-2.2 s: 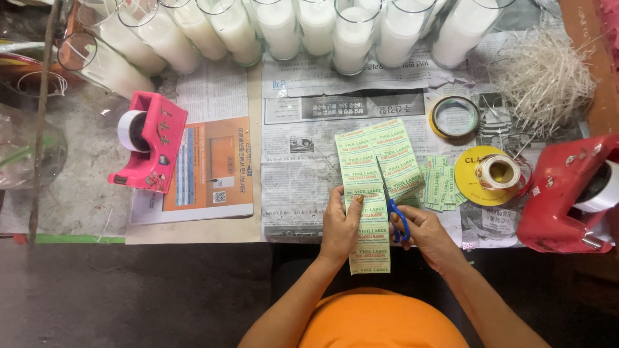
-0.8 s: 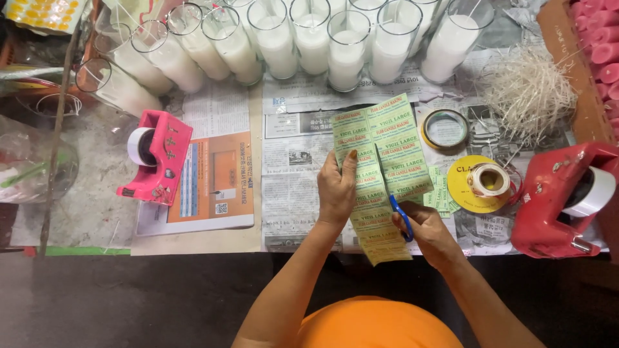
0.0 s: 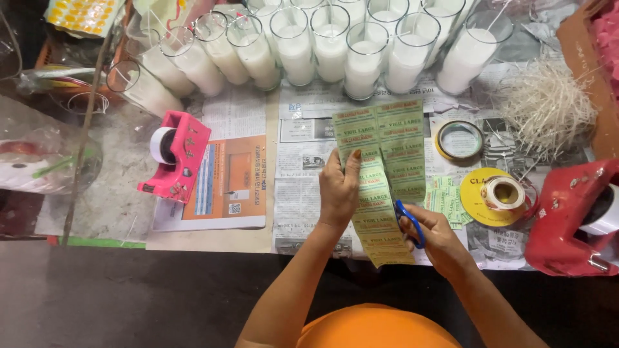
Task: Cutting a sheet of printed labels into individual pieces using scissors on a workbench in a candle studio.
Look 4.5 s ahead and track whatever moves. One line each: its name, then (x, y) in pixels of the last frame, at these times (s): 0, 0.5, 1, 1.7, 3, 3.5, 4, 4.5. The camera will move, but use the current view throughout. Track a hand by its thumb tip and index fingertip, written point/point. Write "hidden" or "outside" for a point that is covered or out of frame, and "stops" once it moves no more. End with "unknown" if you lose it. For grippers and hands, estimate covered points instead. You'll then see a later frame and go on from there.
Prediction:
blue-handled scissors: (399, 208) (400, 191) (396, 184) (371, 166) (360, 145) (398, 148) (417, 239) (335, 238)
green printed label sheet: (381, 174) (385, 168) (383, 172) (359, 176) (348, 194) (364, 167) (309, 151) (290, 163)
left hand: (362, 151)/(364, 159) (366, 150)/(369, 158) (364, 153)/(368, 159) (341, 152)/(346, 159) (340, 163)/(343, 169) (339, 183)/(340, 175) (295, 143)/(298, 143) (269, 165)/(272, 162)
right hand: (403, 220)/(389, 211) (397, 200)/(386, 188) (395, 193)/(381, 182) (372, 180)/(363, 171) (352, 157)/(350, 147) (386, 163)/(389, 148) (416, 246)/(413, 227) (345, 255)/(349, 248)

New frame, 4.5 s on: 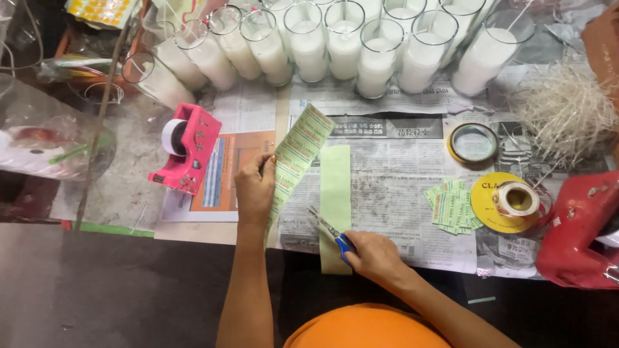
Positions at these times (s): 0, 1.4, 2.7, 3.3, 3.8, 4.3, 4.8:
blue-handled scissors: (338, 237) (447, 224) (454, 222) (457, 227) (456, 228) (444, 231) (446, 228)
green printed label sheet: (295, 159) (397, 189) (412, 203) (413, 209) (386, 200) (391, 194) (390, 195)
left hand: (274, 160)/(277, 158) (378, 180)/(381, 182) (396, 193)/(398, 195) (401, 196)/(400, 198) (371, 190)/(370, 192) (374, 182)/(375, 184) (375, 182)/(375, 185)
right hand: (347, 254)/(351, 247) (457, 240)/(443, 228) (461, 239)/(450, 226) (461, 240)/(452, 229) (459, 240)/(450, 233) (452, 245)/(439, 236) (456, 243)/(442, 232)

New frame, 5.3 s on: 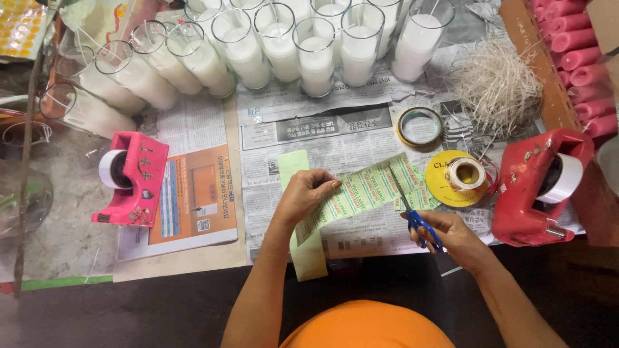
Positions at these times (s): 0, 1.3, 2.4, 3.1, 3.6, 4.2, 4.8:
green printed label sheet: (358, 192) (360, 201) (353, 205) (347, 186) (354, 186) (359, 185) (364, 189)
left hand: (339, 185)/(340, 187) (349, 193)/(351, 194) (344, 197)/(344, 196) (337, 180)/(338, 179) (348, 173)/(348, 174) (350, 173)/(350, 173) (357, 178)/(357, 178)

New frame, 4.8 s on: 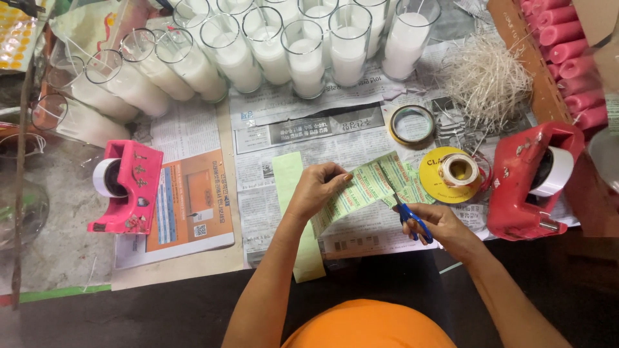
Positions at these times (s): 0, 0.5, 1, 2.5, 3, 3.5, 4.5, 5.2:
green printed label sheet: (358, 189) (361, 193) (362, 200) (350, 171) (354, 173) (359, 179) (362, 193) (350, 171)
left hand: (350, 178)/(351, 178) (355, 181)/(356, 183) (363, 186)/(361, 187) (319, 182)/(319, 177) (324, 184)/(326, 177) (329, 188)/(331, 181) (340, 195)/(340, 192) (327, 181)/(327, 176)
right hand: (410, 221)/(398, 209) (409, 217)/(398, 206) (411, 217)/(401, 210) (410, 219)/(398, 212) (410, 215)/(399, 207) (410, 211)/(399, 203) (410, 214)/(403, 207) (398, 222)/(388, 219)

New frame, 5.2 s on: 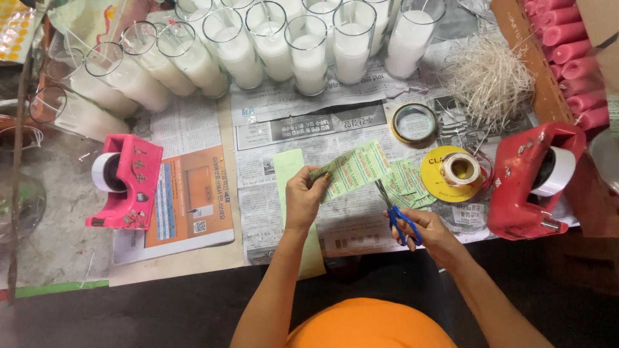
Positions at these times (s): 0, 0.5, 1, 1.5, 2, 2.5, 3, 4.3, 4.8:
blue-handled scissors: (393, 210) (394, 207) (395, 203) (397, 200) (399, 199) (405, 203) (388, 216) (386, 209) (388, 205)
green printed label sheet: (352, 169) (350, 168) (355, 170) (361, 178) (365, 184) (372, 194) (348, 171) (353, 174) (361, 182)
left hand: (329, 179)/(329, 174) (328, 176)/(329, 172) (334, 180)/(335, 174) (342, 183)/(342, 179) (348, 187)/(349, 183) (358, 194)/(357, 189) (335, 175)/(335, 171) (341, 177)/(340, 173) (351, 180)/(351, 179)
right hand: (399, 221)/(389, 218) (402, 219)/(390, 214) (400, 214)/(389, 209) (402, 211)/(393, 204) (403, 212)/(395, 202) (406, 216)/(401, 208) (394, 227)/(384, 223) (391, 222)/(382, 213) (393, 218)/(383, 209)

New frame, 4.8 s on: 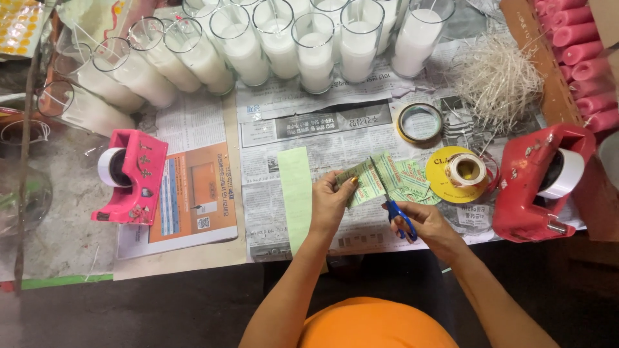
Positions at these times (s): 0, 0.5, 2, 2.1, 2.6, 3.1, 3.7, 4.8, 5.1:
blue-handled scissors: (392, 205) (404, 206) (394, 212) (394, 213) (394, 215) (398, 213) (413, 213) (414, 212) (405, 215)
green printed label sheet: (366, 181) (376, 193) (369, 174) (369, 174) (370, 175) (376, 180) (393, 192) (387, 187) (387, 187)
left hand: (356, 179)/(355, 178) (374, 190)/(372, 188) (358, 179)/(358, 182) (360, 179)/(359, 182) (359, 180)/(360, 183) (368, 182)/(368, 187) (393, 190)/(389, 198) (325, 211)/(287, 185) (308, 217)/(299, 178)
right hand: (396, 217)/(387, 208) (407, 217)/(398, 210) (401, 224)/(389, 220) (400, 225)/(390, 220) (398, 229)/(391, 219) (401, 225)/(392, 214) (414, 222)/(405, 215) (421, 223)/(411, 221) (410, 230)/(398, 218)

